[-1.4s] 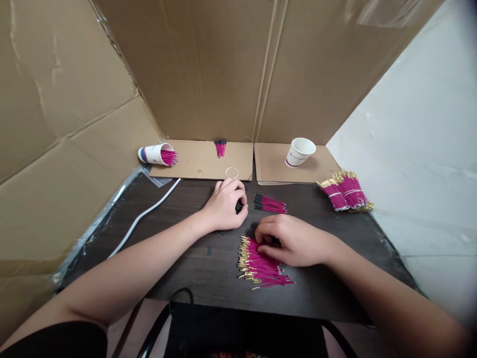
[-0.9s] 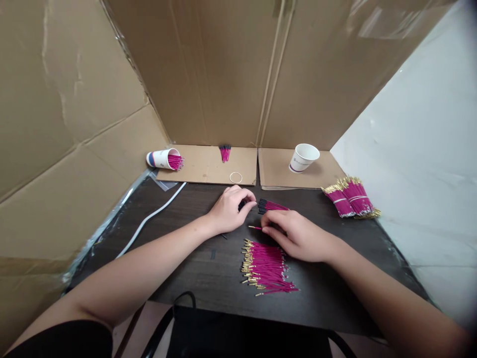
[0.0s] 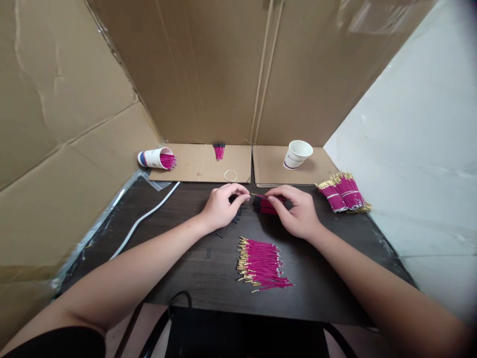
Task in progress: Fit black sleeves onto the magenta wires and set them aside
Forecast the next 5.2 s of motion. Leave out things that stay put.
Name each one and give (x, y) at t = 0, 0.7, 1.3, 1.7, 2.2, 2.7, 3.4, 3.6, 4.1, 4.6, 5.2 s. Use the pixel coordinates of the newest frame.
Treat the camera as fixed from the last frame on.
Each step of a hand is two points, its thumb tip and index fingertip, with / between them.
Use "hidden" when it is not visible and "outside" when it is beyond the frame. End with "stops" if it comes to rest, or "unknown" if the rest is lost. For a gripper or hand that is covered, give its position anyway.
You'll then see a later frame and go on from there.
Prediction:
magenta wire: (261, 196) (261, 201) (261, 203) (262, 202) (263, 209) hidden hidden hidden hidden hidden hidden
magenta wire: hidden hidden hidden hidden hidden hidden hidden hidden hidden (251, 235) (264, 198)
small black sleeve: (249, 194) (255, 200) (256, 202) (256, 202) hidden hidden hidden hidden hidden hidden hidden
left hand: (248, 196)/(247, 197) (251, 200)/(251, 201) (253, 204)/(253, 204) (254, 206)/(253, 202) (240, 209)/(241, 207) (244, 206)/(244, 208) (246, 199)/(246, 201) (247, 199)/(247, 201) (247, 198)/(247, 200) (249, 200)/(253, 201) (247, 195)/(249, 196)
right hand: (270, 197)/(266, 199) (266, 201)/(264, 203) (263, 203)/(262, 206) (265, 202)/(264, 206) (269, 218)/(269, 221) (268, 214)/(269, 215) (259, 244)/(259, 249) (259, 245)/(259, 250) (257, 244)/(258, 250) (257, 238)/(259, 243) (270, 199)/(269, 203)

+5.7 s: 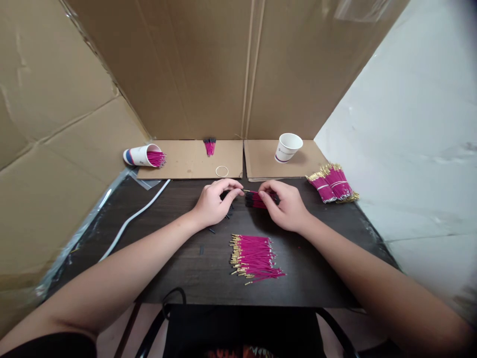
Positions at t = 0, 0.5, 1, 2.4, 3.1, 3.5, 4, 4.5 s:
magenta wire: hidden hidden hidden hidden hidden hidden (248, 207) (255, 191)
left hand: (240, 190)/(241, 190) (240, 190)/(241, 190) (243, 194)/(245, 193) (234, 198)/(235, 198) (232, 210)/(233, 206) (236, 205)/(235, 206) (239, 193)/(239, 195) (239, 189)/(243, 190)
right hand: (261, 192)/(261, 197) (260, 193)/(261, 198) (258, 195)/(258, 199) (262, 212)/(263, 213) (252, 235)/(256, 232) (252, 240)/(253, 242) (255, 211)/(255, 214) (262, 191)/(262, 195)

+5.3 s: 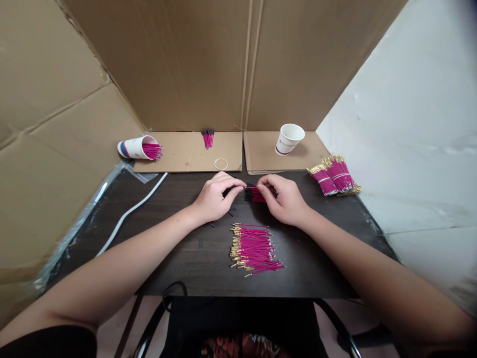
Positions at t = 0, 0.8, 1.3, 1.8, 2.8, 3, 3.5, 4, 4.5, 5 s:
bunch of black-sleeved magenta wires: (257, 196) (257, 196) (257, 196) (257, 196) (257, 188) (258, 186) (260, 180) (245, 185) (243, 180) (239, 183)
left hand: (241, 187)/(246, 189) (244, 190)/(247, 192) (240, 192)/(244, 189) (233, 189)/(235, 188) (235, 189)/(235, 188) (235, 189)/(235, 188) (248, 187)/(249, 191) (257, 188)/(258, 192) (253, 184)/(254, 187) (247, 180)/(247, 188)
right hand: (259, 186)/(259, 191) (257, 189)/(257, 192) (259, 187)/(258, 191) (263, 188)/(264, 192) (265, 192)/(268, 192) (267, 192)/(268, 192) (263, 189)/(268, 195) (250, 199)/(251, 202) (250, 194)/(251, 197) (245, 197)/(245, 204)

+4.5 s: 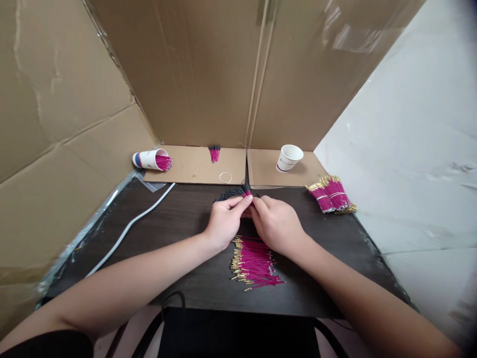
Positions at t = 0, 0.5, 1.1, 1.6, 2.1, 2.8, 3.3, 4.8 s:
bunch of black-sleeved magenta wires: (247, 194) (244, 196) (245, 196) (248, 192) (235, 188) (242, 193) (249, 198) (209, 154)
black-sleeved magenta wire: hidden (260, 199) (260, 199) (262, 201) (264, 203) (262, 188) hidden hidden
left hand: (257, 198)/(257, 201) (250, 194)/(250, 201) (253, 194)/(253, 198) (258, 199)/(262, 202) (245, 188)/(246, 194) (252, 194)/(252, 198) (260, 200)/(258, 206) (212, 156)/(206, 154)
right hand: (252, 207)/(253, 210) (248, 210)/(247, 217) (243, 211)/(247, 224) (248, 206)/(250, 221) (266, 207)/(271, 210) (264, 195)/(264, 204) (253, 201)/(256, 208) (253, 205)/(260, 204)

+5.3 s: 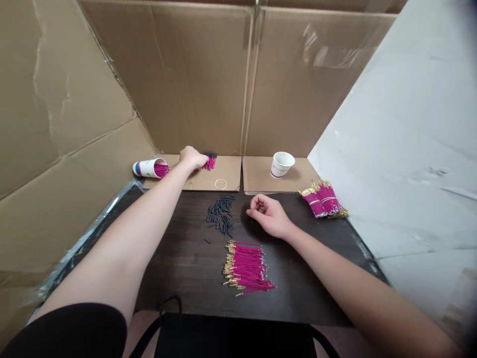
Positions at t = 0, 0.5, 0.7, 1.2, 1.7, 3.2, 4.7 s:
magenta wire: hidden hidden hidden hidden (240, 242) (250, 202) (251, 205)
right hand: (246, 213)/(253, 211) (245, 214)/(253, 212) (245, 214)/(253, 212) (245, 245)/(251, 242) (250, 244)/(252, 249) (252, 204)/(253, 206) (251, 203)/(254, 209)

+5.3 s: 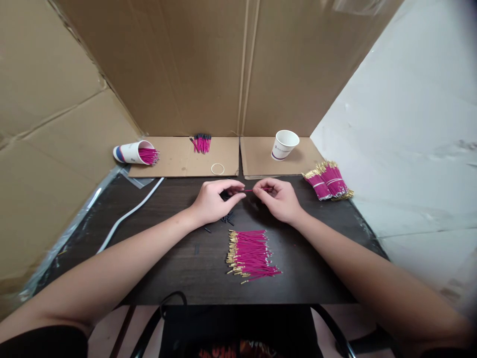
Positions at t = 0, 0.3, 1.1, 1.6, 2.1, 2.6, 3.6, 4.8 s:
left hand: (245, 194)/(245, 189) (227, 194)/(232, 189) (231, 187)/(233, 188) (229, 185)/(229, 188) (239, 188)/(240, 186) (238, 186)/(239, 185) (238, 186)/(240, 177) (240, 193)/(243, 185)
right hand: (253, 188)/(254, 193) (255, 190)/(255, 194) (245, 239)/(248, 240) (245, 237)/(248, 241) (254, 192)/(252, 187) (254, 195)/(253, 187) (255, 192)/(252, 188) (253, 195)/(249, 191)

